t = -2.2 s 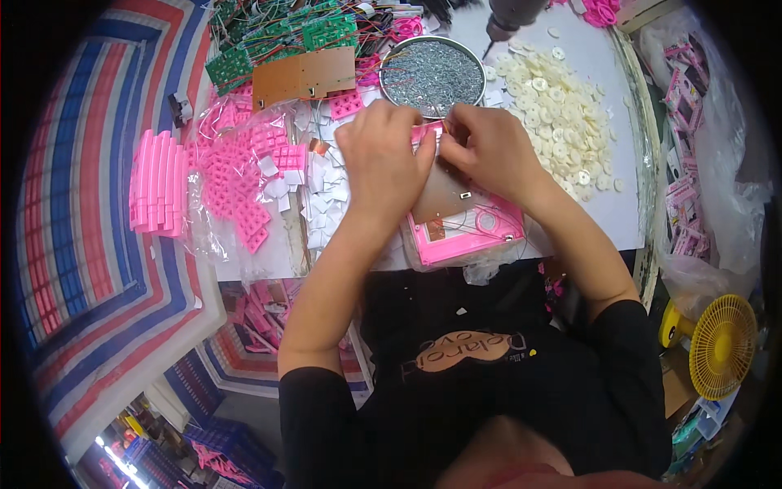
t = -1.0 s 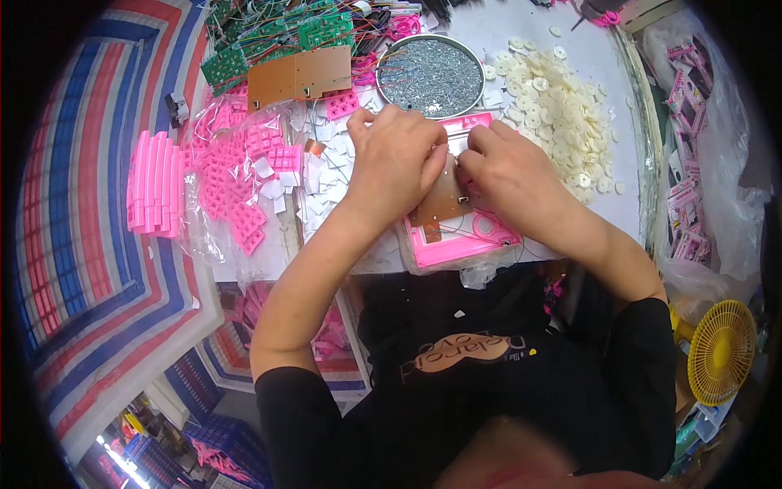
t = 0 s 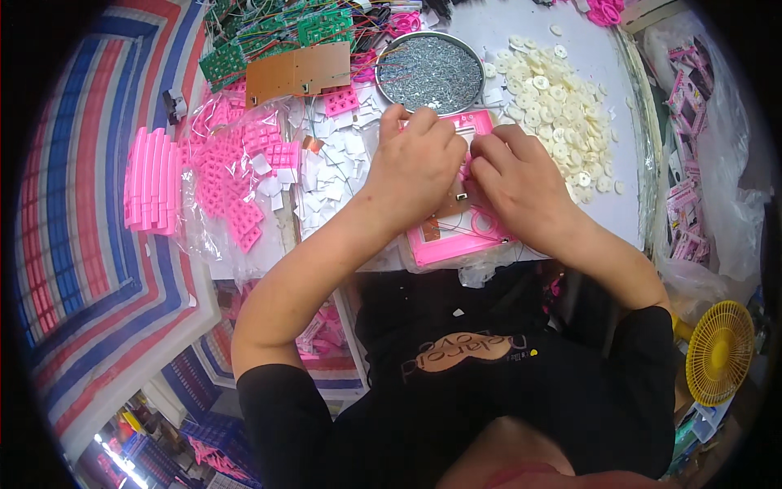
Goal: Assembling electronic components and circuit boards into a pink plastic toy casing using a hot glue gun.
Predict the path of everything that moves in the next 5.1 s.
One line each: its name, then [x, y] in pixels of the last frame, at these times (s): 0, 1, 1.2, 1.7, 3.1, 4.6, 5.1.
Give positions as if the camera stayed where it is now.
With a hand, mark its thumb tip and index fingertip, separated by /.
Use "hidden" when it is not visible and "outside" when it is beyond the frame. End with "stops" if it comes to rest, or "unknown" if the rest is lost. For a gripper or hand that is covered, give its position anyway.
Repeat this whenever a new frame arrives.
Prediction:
brown circuit board with wires: [445, 202] [433, 193] stops
left hand: [454, 159]/[452, 154] [444, 140]/[432, 138] [446, 134]/[440, 130] [405, 93]/[397, 84] [422, 162]/[419, 159] [417, 169]/[412, 166] [401, 160]/[395, 154]
right hand: [484, 184]/[485, 173] [482, 182]/[474, 172] [481, 180]/[472, 169] [488, 182]/[471, 164] [480, 187]/[472, 167] [482, 1]/outside [591, 105]/[608, 88]

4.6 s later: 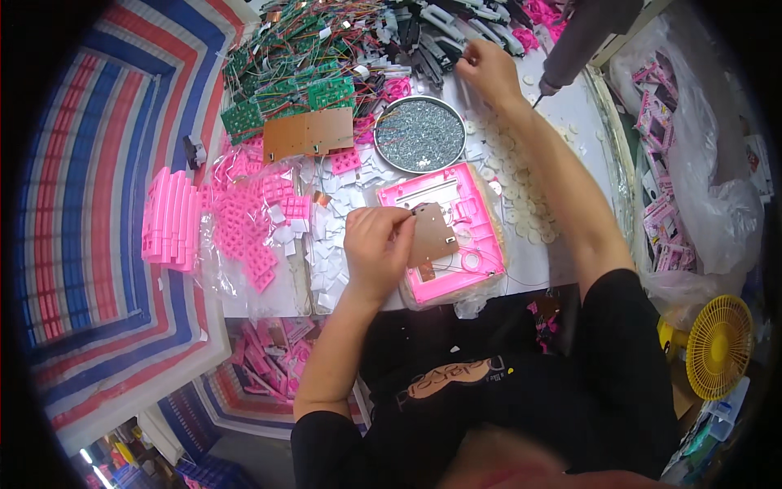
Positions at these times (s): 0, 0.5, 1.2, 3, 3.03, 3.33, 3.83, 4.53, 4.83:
brown circuit board with wires: [429, 235] [423, 237] [410, 243] [414, 252] stops
black and gray plastic module: hidden [541, 141] [431, 237] [423, 240] stops
left hand: [409, 221]/[405, 218] [395, 213]/[390, 208] [401, 209]/[395, 209] [410, 227]/[401, 226] [410, 227]/[401, 227] [410, 229]/[405, 225] [412, 225]/[400, 223] [414, 223]/[408, 218] [416, 222]/[409, 216]
right hand: [460, 61]/[465, 55] [553, 147]/[566, 129] [428, 252]/[418, 206] [449, 248]/[429, 228] [447, 248]/[431, 228] [447, 249]/[429, 222] [447, 251]/[431, 221] [446, 238]/[433, 219] [452, 240]/[434, 220]

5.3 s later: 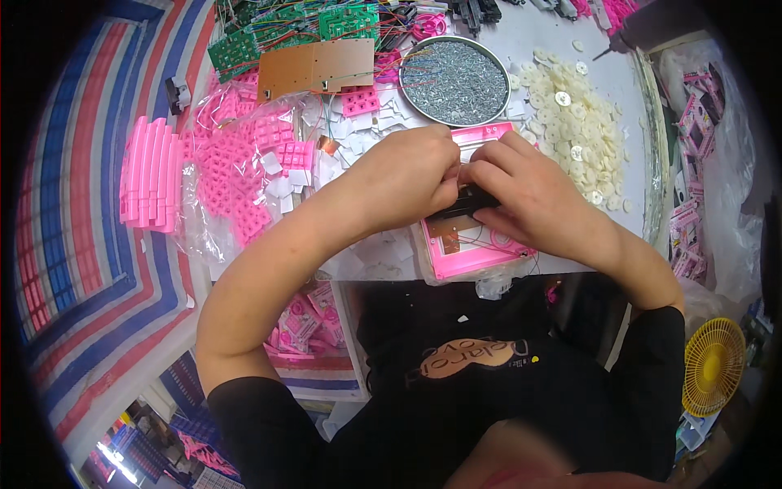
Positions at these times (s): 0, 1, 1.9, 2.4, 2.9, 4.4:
black and gray plastic module: [464, 200] [470, 195] [462, 203] [456, 207] [474, 198] [458, 146]
gray electric screwdriver: [654, 24] [687, 116] [638, 183] [625, 208] [641, 107] [625, 38]
left hand: [448, 182]/[441, 171] [478, 136]/[462, 132] [453, 227]/[438, 191] [454, 228]/[439, 198] [449, 226]/[439, 198] [463, 84]/[456, 82]
right hand: [489, 214]/[465, 176] [625, 119]/[609, 23] [491, 201]/[501, 126] [457, 238]/[470, 176] [517, 233]/[494, 67] [509, 159]/[500, 132]

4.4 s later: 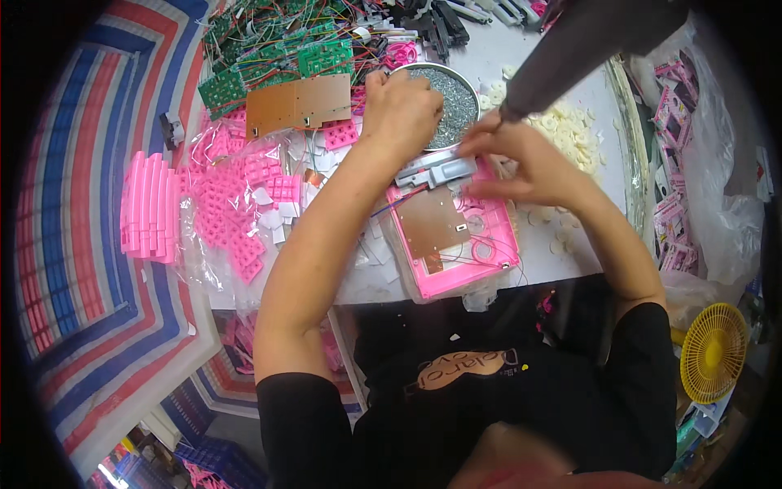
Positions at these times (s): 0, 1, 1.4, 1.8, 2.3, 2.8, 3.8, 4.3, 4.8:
pink plastic toy casing: [451, 230] [451, 230] [451, 230] [451, 230] [418, 257] [282, 391] hidden hidden hidden
brown circuit board with wires: [431, 222] [431, 222] [431, 222] [431, 222] [390, 275] [271, 397] hidden hidden hidden
black and gray plastic module: [435, 170] [450, 163] [443, 163] [439, 163] [430, 220] [265, 372] hidden hidden hidden
gray electric screwdriver: [586, 44] [656, 143] [613, 89] [550, 90] hidden hidden outside stops
left hand: [438, 109]/[431, 107] [455, 204]/[457, 201] [450, 181]/[446, 166] [448, 183]/[441, 168] [378, 240]/[374, 215] [266, 374]/[254, 365] [468, 280]/[473, 245] [214, 128]/[150, 115] [140, 187]/[120, 168]
right hand: [484, 178]/[473, 153] [535, 190]/[526, 128] [485, 109]/[490, 89] [442, 131]/[458, 119] [547, 248]/[573, 179] [572, 113]/[573, 89] [472, 206]/[475, 199] [478, 206]/[486, 197] [503, 189]/[514, 171]

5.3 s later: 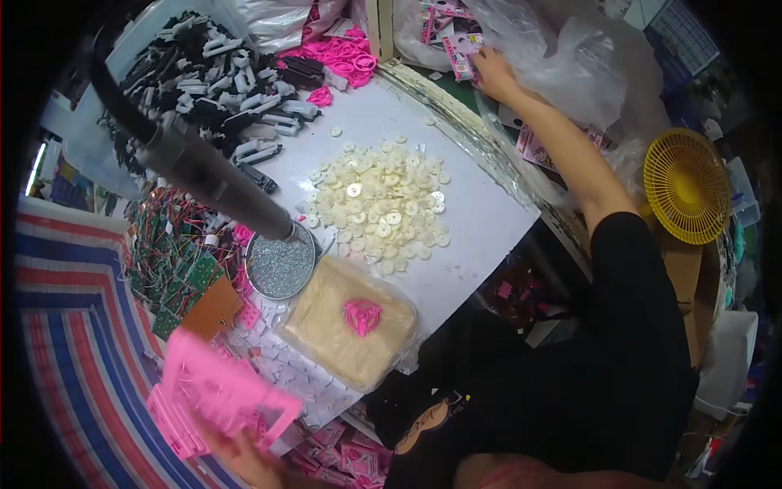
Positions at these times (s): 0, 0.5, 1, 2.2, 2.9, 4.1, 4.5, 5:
pink plastic toy casing: [230, 391] [318, 296] [298, 332] [315, 339] [290, 339] [284, 339] [278, 331] [269, 302]
Hello Kitty printed faceplate: [464, 56] [341, 265] [305, 327] [322, 365] [296, 355] [282, 361] [283, 349] [276, 315]
left hand: [232, 422]/[189, 406] [372, 353]/[312, 335] [313, 367]/[277, 355] [345, 369]/[264, 364] [251, 373]/[257, 359] [320, 378]/[253, 363] [250, 380]/[254, 365] [238, 370]/[268, 359]
right hand: [481, 71]/[478, 59] [372, 316]/[366, 293] [324, 320]/[302, 295] [335, 364]/[300, 313] [363, 360]/[328, 332] [356, 385]/[320, 351] [351, 354]/[331, 334] [347, 326]/[328, 303]

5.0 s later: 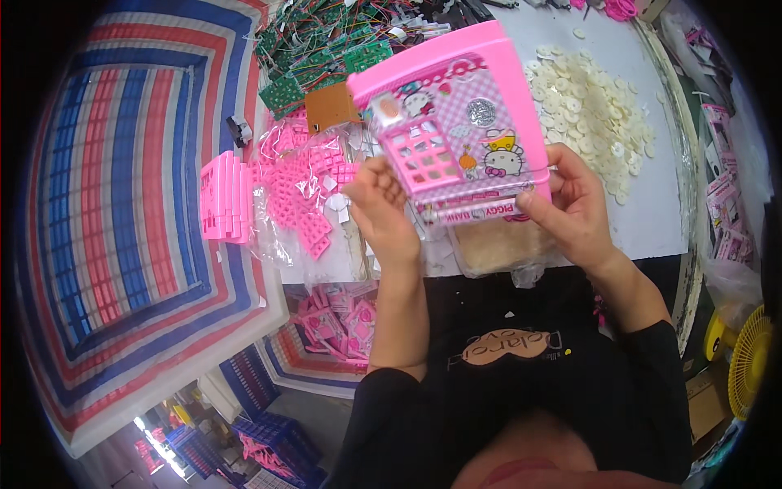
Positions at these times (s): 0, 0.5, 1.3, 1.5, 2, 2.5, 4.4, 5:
gray electric screwdriver: [493, 2] [493, 2] [493, 2] [493, 2] [493, 2] [493, 2] [680, 189] [644, 177]
pink plastic toy casing: [452, 122] [436, 136] [499, 197] stops
Hello Kitty printed faceplate: [452, 139] [437, 158] hidden hidden hidden hidden hidden hidden
left hand: [360, 171]/[399, 179] [346, 147]/[362, 124] [479, 260]/[493, 220] [499, 265]/[504, 220] [501, 190]/[495, 173] [501, 237]/[504, 216] [518, 218]/[517, 211] [518, 232]/[520, 214]
right hand: [521, 203]/[516, 168] [519, 198]/[507, 164] [546, 199]/[534, 170] [554, 139]/[547, 123] [538, 145]/[532, 132] [527, 200]/[528, 189] [580, 227]/[562, 172] [537, 197]/[544, 169]

